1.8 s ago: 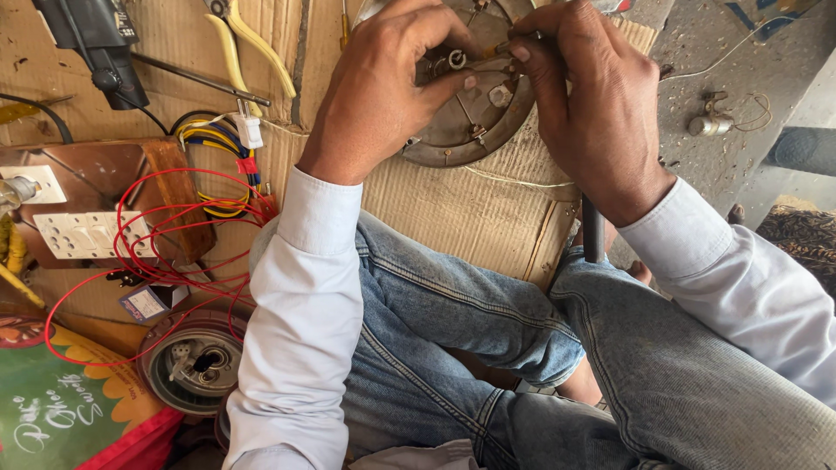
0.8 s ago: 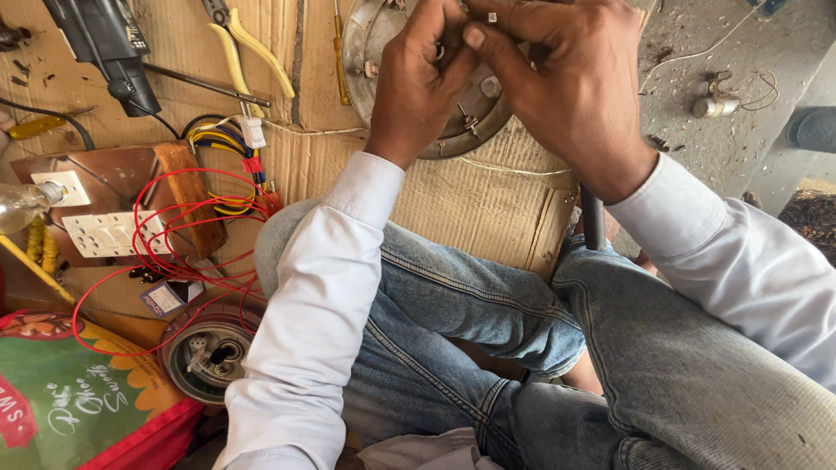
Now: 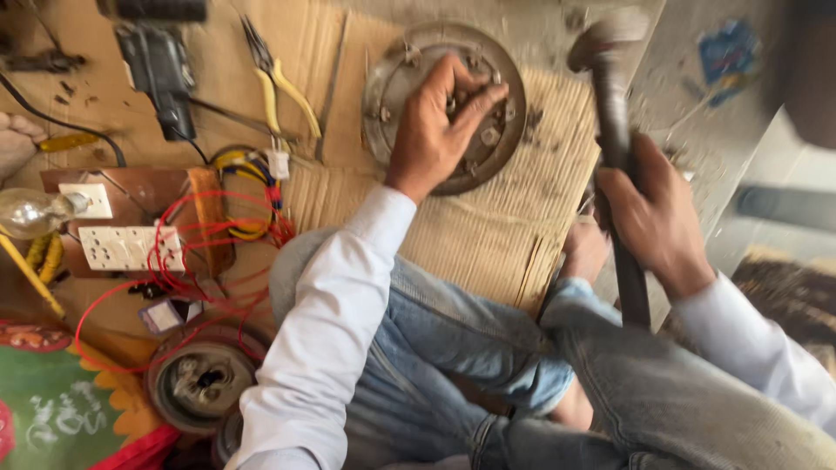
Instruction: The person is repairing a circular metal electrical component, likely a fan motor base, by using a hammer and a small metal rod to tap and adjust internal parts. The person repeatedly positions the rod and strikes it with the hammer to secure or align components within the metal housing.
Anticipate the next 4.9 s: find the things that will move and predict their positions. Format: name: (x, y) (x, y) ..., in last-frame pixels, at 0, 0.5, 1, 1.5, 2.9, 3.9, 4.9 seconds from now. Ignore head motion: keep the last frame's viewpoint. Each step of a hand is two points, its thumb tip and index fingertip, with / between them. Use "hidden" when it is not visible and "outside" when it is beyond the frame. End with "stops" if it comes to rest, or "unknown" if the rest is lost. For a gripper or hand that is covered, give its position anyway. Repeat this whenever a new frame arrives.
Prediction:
hammer with red-marked head: (615, 144) (794, 51) (680, 90) (543, 77) (558, 106) (637, 121) (568, 67)
thin metal rod with orange band: (486, 82) (484, 62) (459, 49) (495, 105) (509, 103) (490, 83) (490, 111)
left hand: (499, 96)/(470, 100) (497, 72)/(473, 72) (480, 46)/(450, 56) (513, 116)/(484, 107) (519, 117)/(499, 103) (505, 91)/(479, 82) (514, 120)/(493, 114)
right hand: (603, 177)/(612, 151) (674, 179)/(718, 63) (633, 144)/(673, 88) (498, 126)/(545, 65) (535, 136)/(561, 97) (632, 171)/(667, 88) (511, 117)/(563, 52)

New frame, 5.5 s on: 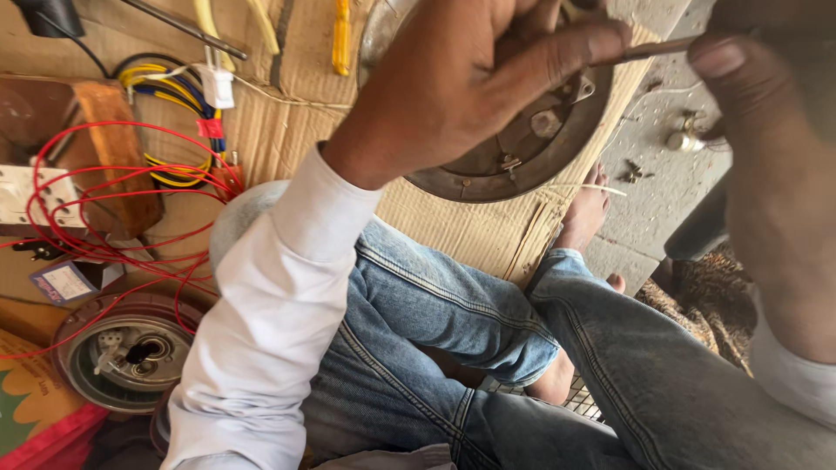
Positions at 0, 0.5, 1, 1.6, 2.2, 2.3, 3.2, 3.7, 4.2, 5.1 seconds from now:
hammer with red-marked head: (784, 39) (733, 219) (777, 68) (731, 55) (695, 54) (692, 55) (680, 50) (777, 126) outside outside
thin metal rod with orange band: (640, 52) (635, 44) (591, 81) (593, 53) (570, 44) (569, 46) (579, 38) (574, 15) outside (663, 46)
round metal fan motor housing with shaft: (486, 81) (513, 76) (473, 53) (502, 47) (504, 52) (505, 54) (523, 37) (523, 37) (523, 37) (533, 58)
left hand: (597, 49)/(577, 35) (514, 22)/(521, 22) (539, 34)/(545, 6) (520, 59)/(537, 19) (522, 64)/(527, 31) (520, 66)/(527, 33) (597, 57)/(572, 32) (592, 37)/(558, 27) (577, 20)/(551, 5) (593, 30)/outside
right hand: (712, 56)/(710, 51) (724, 38)/(720, 54) (680, 96)/(789, 26) (651, 70)/(768, 1) (630, 69)/(701, 24) (629, 66)/(700, 22) (612, 63)/(694, 4) (737, 161)/(781, 143) (756, 142)/(811, 135) (744, 68)/(784, 38)

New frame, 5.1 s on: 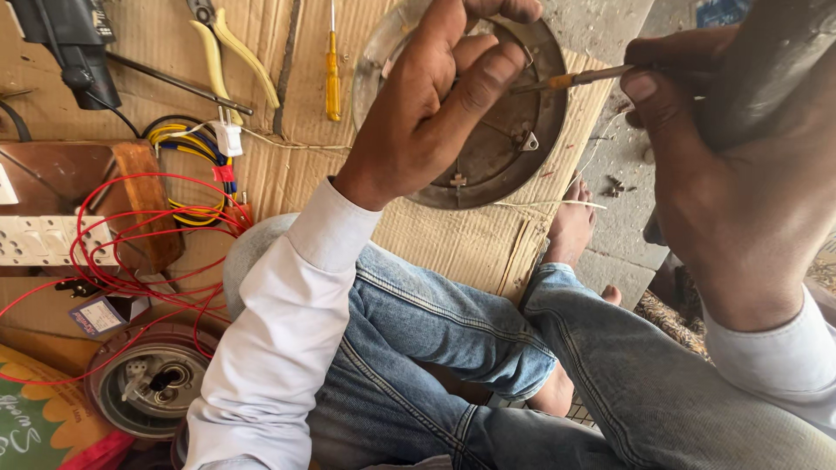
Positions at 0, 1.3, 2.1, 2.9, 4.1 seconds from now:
hammer with red-marked head: (771, 72) (638, 85) (625, 83) (731, 120) (602, 99)
thin metal rod with orange band: (575, 80) (537, 94) (527, 87) (523, 76) (527, 94)
round metal fan motor housing with shaft: (460, 99) (465, 89) (463, 96) (443, 84) (443, 84)
left hand: (514, 73)/(521, 18) (481, 111)/(498, 67) (486, 111)/(486, 83) (534, 92)/(520, 82) (532, 115)/(531, 98)
right hand: (640, 92)/(664, 68) (587, 90)/(647, 71) (578, 90)/(625, 48) (640, 136)/(706, 84) (543, 140)/(601, 62)

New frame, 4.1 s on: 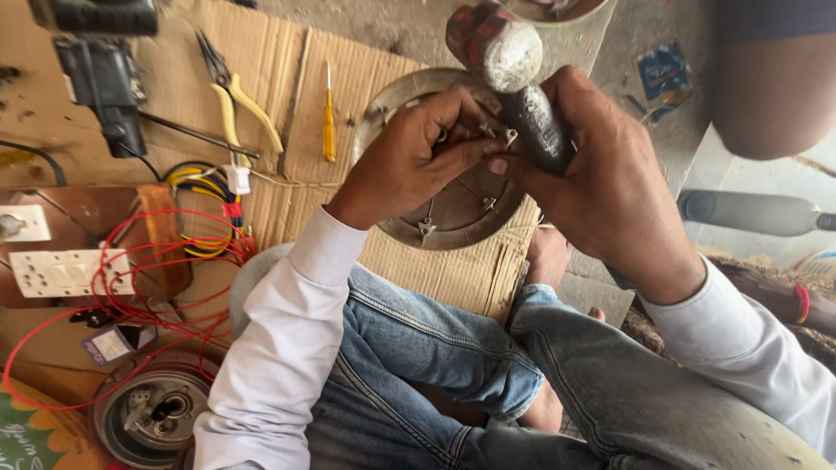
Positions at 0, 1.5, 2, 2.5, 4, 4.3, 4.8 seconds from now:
hammer with red-marked head: (538, 131) (585, 131) (559, 136) (563, 135) (712, 130) (597, 120) (648, 128)
thin metal rod with orange band: (486, 131) (530, 129) (512, 131) (516, 130) (495, 100) (514, 130) (550, 137)
round metal fan motor housing with shaft: (439, 158) (467, 138) (466, 137) (466, 137) (439, 113) (439, 113) (447, 143)
left hand: (491, 146)/(489, 134) (487, 157)/(497, 129) (485, 155)/(496, 124) (490, 153)/(498, 120) (511, 108)/(491, 96) (518, 140)/(493, 132) (471, 138)/(478, 118)
right hand: (498, 164)/(533, 104) (538, 137)/(568, 119) (514, 140)/(544, 135) (516, 134)/(544, 127) (638, 141)/(685, 90) (528, 142)/(567, 68) (588, 120)/(640, 77)

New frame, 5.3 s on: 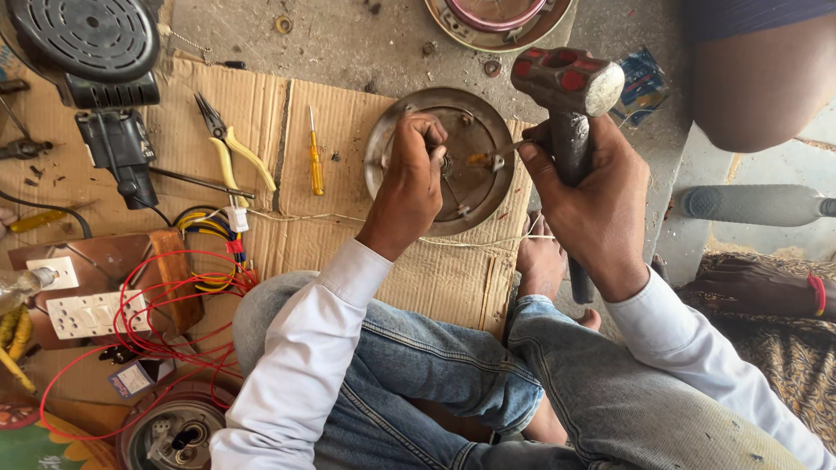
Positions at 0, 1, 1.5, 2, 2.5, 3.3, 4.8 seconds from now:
hammer with red-marked head: (571, 148) (551, 147) (544, 143) (702, 248) (572, 139) (577, 156) (540, 152)
thin metal rod with orange band: (489, 157) (484, 148) (490, 147) (489, 142) (456, 139) (497, 170) (478, 148)
round metal fan motor housing with shaft: (439, 161) (446, 158) (427, 166) (427, 166) (427, 166) (418, 166) (436, 153)
left hand: (441, 153)/(435, 138) (467, 166)/(453, 136) (496, 152)/(483, 150) (491, 152)/(474, 146) (464, 151)/(454, 138) (430, 158)/(432, 137) (472, 155)/(458, 139)
right hand: (524, 150)/(546, 132) (520, 143)/(543, 121) (511, 151)/(536, 118) (611, 221)/(615, 185) (514, 166)/(551, 86) (521, 159)/(566, 99) (499, 142)/(537, 127)

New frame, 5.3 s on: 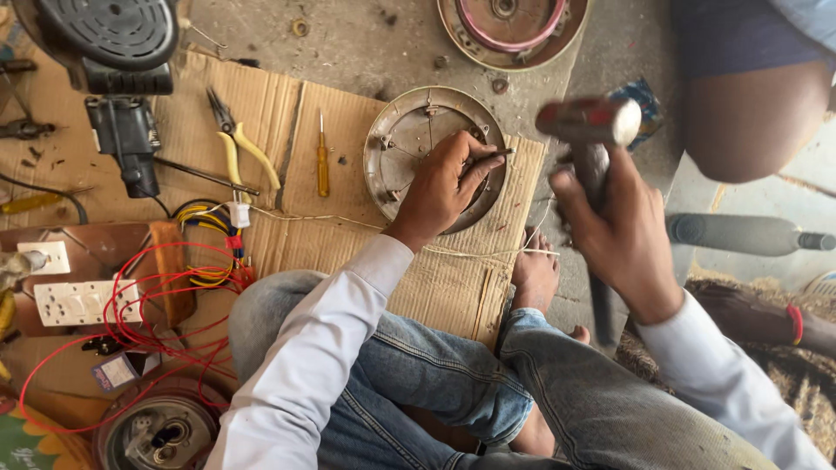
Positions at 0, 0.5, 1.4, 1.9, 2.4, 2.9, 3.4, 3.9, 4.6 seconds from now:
hammer with red-marked head: (592, 176) (563, 228) (585, 166) (568, 172) (546, 167) (551, 166) (573, 184) (569, 224) (524, 175)
thin metal rod with orange band: (492, 154) (465, 172) (502, 166) (502, 174) (489, 165) (495, 164) (496, 168) (453, 172) (476, 168)
round metal fan motor housing with shaft: (435, 159) (435, 159) (432, 175) (456, 155) (449, 163) (442, 165) stops
left hand: (495, 162)/(481, 154) (474, 163)/(469, 146) (443, 168)/(446, 151) (460, 162)/(454, 141) (467, 170)/(459, 141) (503, 175)/(494, 162) (502, 178)/(492, 168) (470, 173)/(462, 160) (483, 184)/(484, 173)
right hand: (549, 180)/(568, 153) (559, 216)/(565, 168) (531, 169)/(579, 122) (524, 175)/(567, 148) (507, 168)/(548, 150) (512, 170)/(540, 123) (532, 190)/(561, 161) (557, 212)/(574, 169) (488, 186)/(524, 156)

